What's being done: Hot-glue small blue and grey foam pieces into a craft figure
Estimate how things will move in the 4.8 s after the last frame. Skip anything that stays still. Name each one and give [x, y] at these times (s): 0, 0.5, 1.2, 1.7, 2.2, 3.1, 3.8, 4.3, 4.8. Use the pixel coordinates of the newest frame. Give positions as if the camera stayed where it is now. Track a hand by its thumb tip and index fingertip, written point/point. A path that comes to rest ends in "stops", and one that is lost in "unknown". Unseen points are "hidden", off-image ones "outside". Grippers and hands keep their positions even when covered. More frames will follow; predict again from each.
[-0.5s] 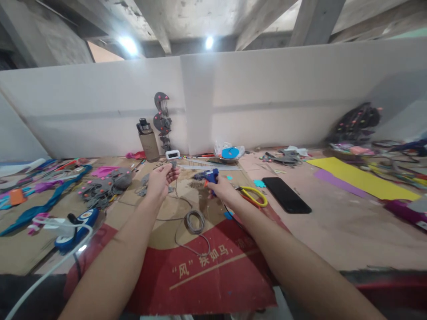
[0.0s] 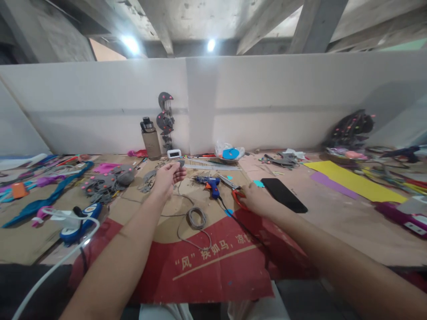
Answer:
blue hot glue gun: [213, 183] [213, 183] [213, 183] [213, 183] [213, 183] [213, 183] [213, 183] [209, 182] [217, 167]
red and yellow scissors: [236, 190] [229, 188] [216, 184] [215, 184] [215, 185] [214, 188] [260, 190] [244, 191] [244, 191]
small grey foam piece: [181, 164] [183, 164] [183, 163] [183, 163] [184, 165] [183, 164] [175, 157] [183, 163] [184, 167]
left hand: [180, 163]/[180, 165] [182, 162]/[182, 166] [181, 161]/[181, 165] [182, 162]/[183, 165] [183, 163]/[183, 167] [182, 163]/[181, 167] [176, 158]/[171, 157] [184, 164]/[180, 164] [185, 167]/[180, 169]

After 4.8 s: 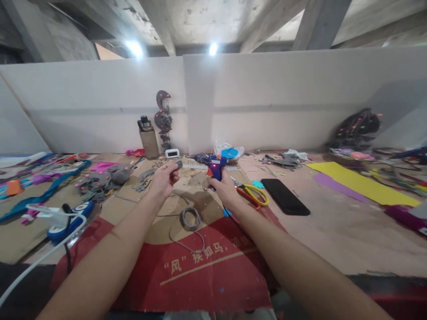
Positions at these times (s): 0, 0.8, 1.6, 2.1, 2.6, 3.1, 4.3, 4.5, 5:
blue hot glue gun: [213, 165] [209, 170] [208, 170] [208, 171] stops
right hand: [210, 177]/[209, 168] [204, 180]/[204, 174] stops

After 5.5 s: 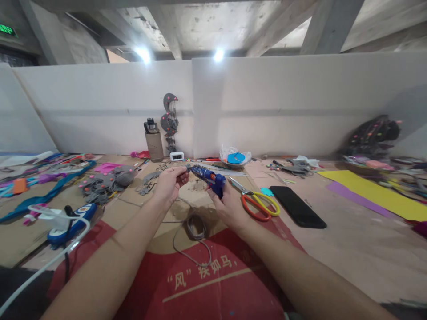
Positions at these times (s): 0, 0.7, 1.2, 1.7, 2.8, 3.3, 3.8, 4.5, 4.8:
blue hot glue gun: [212, 179] [212, 177] [213, 178] [212, 178] [213, 178] [214, 177] [216, 177] [214, 189] [213, 190]
small grey foam piece: [187, 168] [188, 168] [188, 168] [188, 169] [188, 169] [188, 168] [189, 168] [194, 175] [198, 178]
left hand: [187, 168]/[184, 169] [187, 168]/[184, 169] [187, 168]/[184, 169] [187, 168]/[185, 169] [187, 168]/[186, 169] [187, 168]/[185, 169] [188, 168]/[186, 168] [195, 173]/[191, 173] [199, 176]/[196, 175]
right hand: [209, 189]/[209, 181] [209, 188]/[210, 180] [210, 188]/[210, 180] [209, 188]/[209, 180] [210, 188]/[210, 181] [210, 187]/[210, 179] [211, 187]/[211, 187] [216, 187]/[219, 190] [223, 178]/[220, 177]

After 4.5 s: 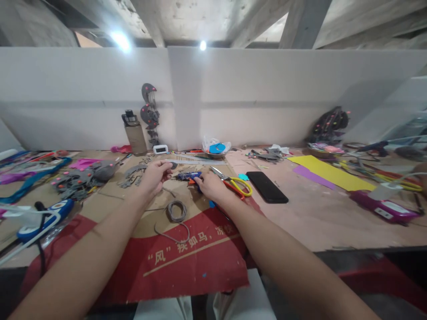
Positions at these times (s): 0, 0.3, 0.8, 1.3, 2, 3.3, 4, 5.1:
red and yellow scissors: [229, 182] [229, 182] [224, 183] [215, 181] [199, 176] stops
right hand: [196, 176]/[200, 179] [202, 167]/[200, 167] [230, 188]/[234, 186] unknown

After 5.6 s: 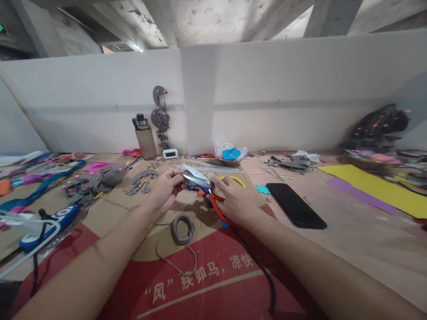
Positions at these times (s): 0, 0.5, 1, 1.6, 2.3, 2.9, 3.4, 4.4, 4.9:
red and yellow scissors: [211, 187] [212, 186] [212, 186] [212, 186] [219, 181] [215, 183] [227, 180] [245, 189] [245, 189]
small grey foam piece: [185, 176] [185, 177] [186, 177] [187, 178] [187, 175] [187, 174] [188, 173] [196, 184] [193, 184]
small blue foam disc: hidden hidden hidden hidden hidden hidden hidden [201, 186] [201, 217]
left hand: [188, 175]/[184, 175] [189, 175]/[184, 175] [189, 176]/[184, 177] [189, 176]/[183, 177] [187, 174]/[183, 168] [188, 174]/[184, 169] [188, 175]/[185, 169] [196, 179]/[196, 185] [196, 181]/[196, 183]
right hand: [213, 196]/[210, 179] [214, 195]/[211, 179] [214, 195]/[211, 178] [215, 196]/[211, 178] [216, 188]/[217, 172] [211, 191]/[211, 177] [225, 184]/[226, 174] [206, 185]/[202, 186] [206, 205]/[205, 208]

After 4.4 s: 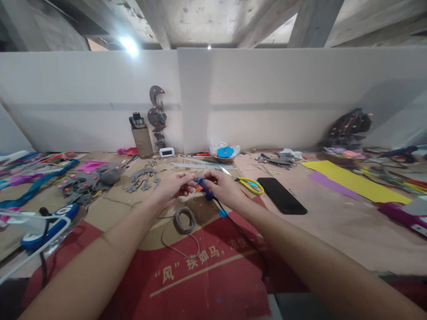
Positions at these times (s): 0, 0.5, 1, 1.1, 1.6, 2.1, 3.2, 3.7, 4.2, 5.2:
small blue foam disc: [200, 181] [201, 210] stops
left hand: [196, 175]/[195, 180] [196, 177]/[195, 179] [198, 175]/[196, 181] [199, 176]/[198, 182] [203, 182]/[201, 183] [201, 180]/[199, 179] [198, 171]/[197, 174] [200, 173]/[197, 176] [203, 178]/[201, 175] [184, 163]/[181, 174]
right hand: [204, 180]/[201, 181] [205, 199]/[204, 202] [199, 178]/[197, 178] [200, 178]/[197, 179] [202, 182]/[201, 186] [206, 176]/[202, 181] [200, 179]/[205, 183] [201, 178]/[201, 176] [202, 178]/[201, 181] [203, 178]/[200, 177]

